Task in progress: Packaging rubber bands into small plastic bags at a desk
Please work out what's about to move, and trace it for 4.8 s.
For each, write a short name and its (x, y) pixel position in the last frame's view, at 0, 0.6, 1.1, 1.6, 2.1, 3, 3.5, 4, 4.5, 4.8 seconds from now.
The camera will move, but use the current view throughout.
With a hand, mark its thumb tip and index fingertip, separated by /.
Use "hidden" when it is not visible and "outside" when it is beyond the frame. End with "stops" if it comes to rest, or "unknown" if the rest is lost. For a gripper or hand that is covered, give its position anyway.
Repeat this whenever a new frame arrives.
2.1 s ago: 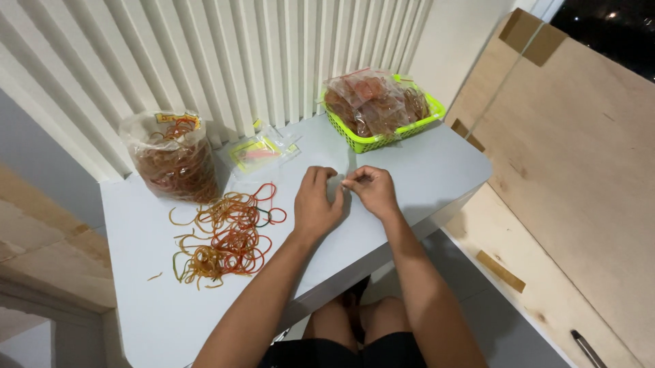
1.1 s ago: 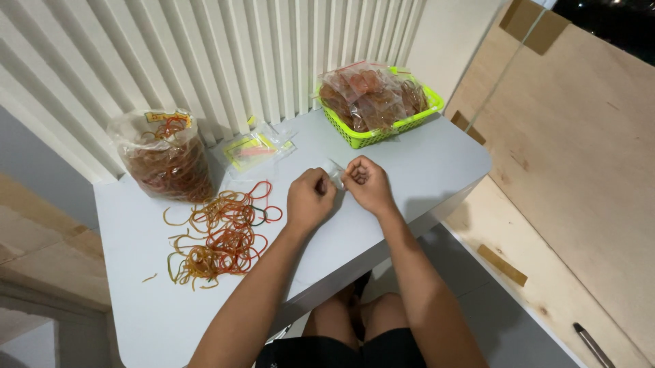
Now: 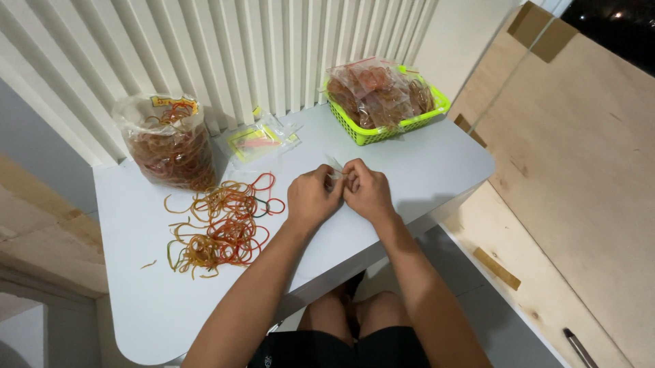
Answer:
small clear zip bag: (337, 171) (341, 164) (347, 168) (345, 175) (348, 178) (354, 182) (351, 173) (331, 168) stops
small bunch of rubber bands: hidden hidden hidden hidden hidden (242, 195) (275, 176) (353, 170) (363, 166) (366, 160)
left hand: (339, 180)/(331, 176) (336, 183)/(334, 156) (348, 196)/(349, 159) (353, 201)/(355, 167) (351, 196)/(342, 170) (360, 195)/(350, 166) (346, 189)/(338, 171) (334, 181)/(326, 150) (330, 179)/(321, 149) (330, 179)/(321, 150)
right hand: (343, 184)/(345, 173) (353, 173)/(356, 165) (358, 174)/(359, 165) (357, 181)/(351, 171) (324, 186)/(316, 177) (241, 190)/(237, 183) (280, 175)/(280, 169) (354, 171)/(356, 164) (353, 172)/(359, 165) (373, 164)/(377, 158)

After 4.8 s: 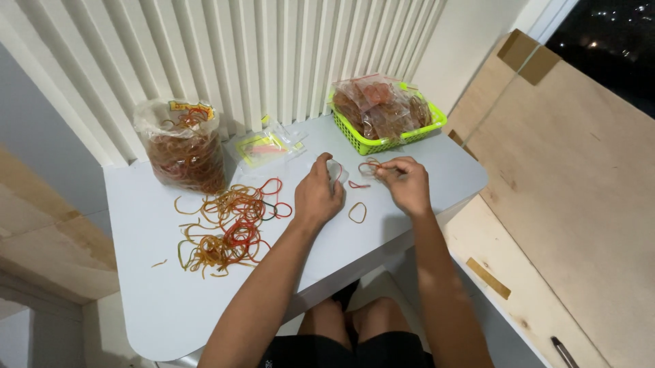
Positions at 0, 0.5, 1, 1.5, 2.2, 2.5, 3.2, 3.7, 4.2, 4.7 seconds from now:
small clear zip bag: (337, 173) (339, 173) (336, 173) (338, 174) (347, 176) (345, 182) (343, 183) (344, 184) (341, 185) (333, 184)
small bunch of rubber bands: (369, 168) (365, 168) (373, 179) (367, 171) (349, 176) (347, 186) (345, 188) (347, 187) (342, 188) (334, 186)
left hand: (337, 184)/(330, 157) (341, 186)/(334, 157) (339, 185)/(331, 157) (340, 186)/(333, 157) (344, 195)/(349, 170) (346, 190)/(350, 186) (354, 193)/(350, 186) (353, 194)/(350, 179) (339, 192)/(338, 183) (331, 185)/(328, 178)
right hand: (377, 172)/(380, 166) (365, 181)/(367, 175) (379, 182)/(381, 177) (375, 177)/(375, 171) (348, 181)/(353, 179) (353, 186)/(361, 175) (348, 191)/(353, 187) (349, 191)/(353, 191) (348, 191)/(354, 192) (340, 194)/(343, 185)

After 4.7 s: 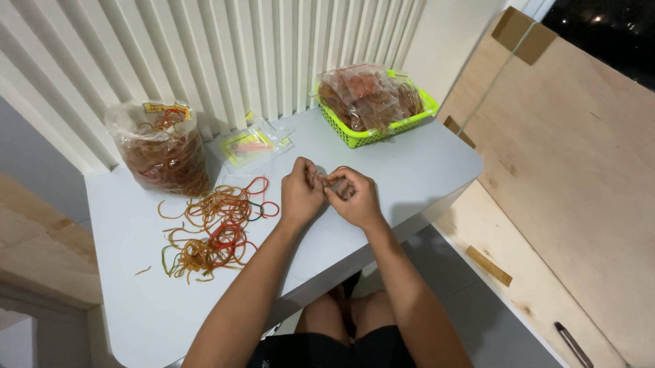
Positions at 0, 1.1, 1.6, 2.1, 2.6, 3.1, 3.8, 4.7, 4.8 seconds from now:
small clear zip bag: (319, 179) (329, 176) (325, 179) (331, 177) (294, 169) (308, 173) (316, 173) (330, 178) (331, 180)
small bunch of rubber bands: (320, 181) hidden hidden (331, 180) (317, 176) (304, 173) (311, 173) hidden hidden
red rubber band: (341, 170) (341, 170) (341, 170) (343, 170) (344, 171) (341, 192) (337, 193) hidden hidden
left hand: (317, 180)/(314, 173) (329, 180)/(325, 177) (324, 181)/(316, 185) (328, 183)/(324, 177) (295, 170)/(290, 166) (308, 177)/(303, 170) (316, 180)/(310, 170) (341, 197)/(343, 185) (341, 198)/(343, 186)
right hand: (326, 189)/(329, 179) (331, 183)/(338, 182) (331, 183)/(334, 180) (339, 179)/(341, 175) (355, 191)/(348, 174) (345, 202)/(342, 194) (343, 192)/(343, 188) stops

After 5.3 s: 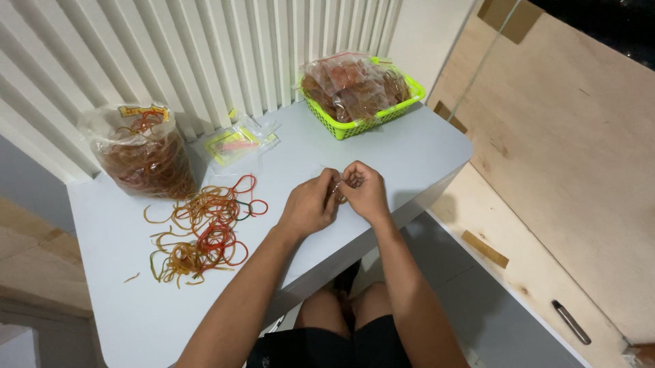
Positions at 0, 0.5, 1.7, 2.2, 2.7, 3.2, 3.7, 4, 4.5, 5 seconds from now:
left hand: (334, 195)/(337, 184) (340, 197)/(341, 197) (327, 194)/(323, 188) (328, 190)/(322, 186) (337, 196)/(333, 189) (325, 188)/(319, 185) (337, 196)/(333, 175) (334, 194)/(333, 174) (326, 187)/(320, 185) (322, 187)/(314, 179)
right hand: (341, 185)/(343, 181) (341, 182)/(349, 183) (333, 189)/(337, 191) (333, 191)/(337, 189) (344, 184)/(348, 181) (334, 187)/(336, 190) (342, 185)/(342, 189) (343, 183)/(343, 190) (333, 189)/(339, 196) (331, 192)/(337, 194)

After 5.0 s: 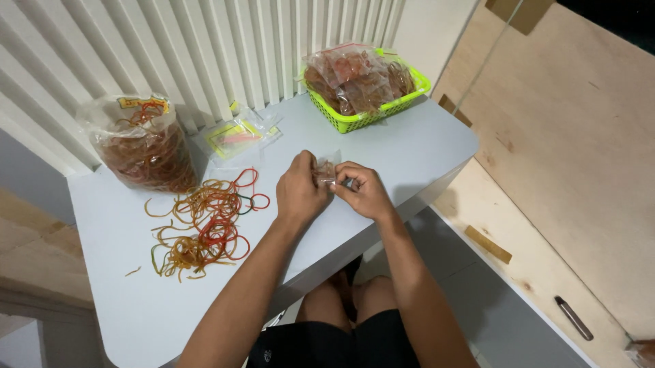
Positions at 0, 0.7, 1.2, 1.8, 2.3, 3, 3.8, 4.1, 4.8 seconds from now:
small clear zip bag: (326, 171) (325, 166) (330, 165) (329, 165) (325, 164) (336, 169) (332, 168) (331, 169) (334, 190)
small bunch of rubber bands: (325, 173) (330, 169) (333, 167) (328, 165) (326, 166) (334, 170) (331, 168) (331, 175) (333, 190)
left hand: (323, 182)/(316, 174) (335, 188)/(330, 185) (337, 189)/(333, 184) (325, 181)/(319, 175) (340, 189)/(337, 186) (327, 184)/(323, 163) (323, 170)/(329, 157) (325, 166)/(328, 162) (332, 170)/(334, 175)
right hand: (333, 187)/(339, 189) (340, 182)/(342, 179) (344, 177)/(347, 180) (334, 182)/(341, 172) (345, 182)/(342, 174) (338, 180)/(337, 185) (341, 176)/(337, 167) stops

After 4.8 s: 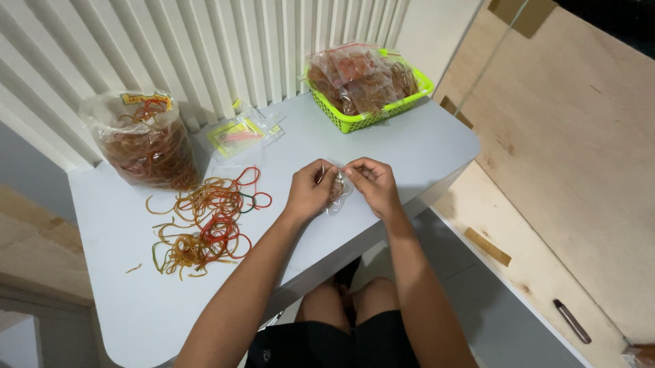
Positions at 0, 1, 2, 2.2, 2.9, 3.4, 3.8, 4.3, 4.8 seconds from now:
small clear zip bag: (337, 189) (339, 197) (331, 187) (331, 186) (329, 184) (334, 185) (340, 170) (333, 160) (333, 161)
small bunch of rubber bands: (336, 189) (338, 201) (330, 193) (328, 192) (326, 189) (332, 187) (339, 172) (333, 161) (334, 162)
left hand: (335, 169)/(338, 174) (343, 176)/(343, 183) (331, 164)/(333, 173) (326, 161)/(328, 171) (319, 156)/(322, 167) (319, 159)/(323, 171) (323, 162)/(326, 164) (316, 155)/(319, 155) (317, 155)/(321, 156)
right hand: (345, 171)/(343, 169) (342, 181)/(342, 180) (342, 181)/(341, 183) (342, 180)/(342, 183) (342, 175)/(344, 181) (350, 167)/(351, 172) (352, 165)/(358, 151) (351, 169)/(357, 161) (349, 171)/(353, 165)

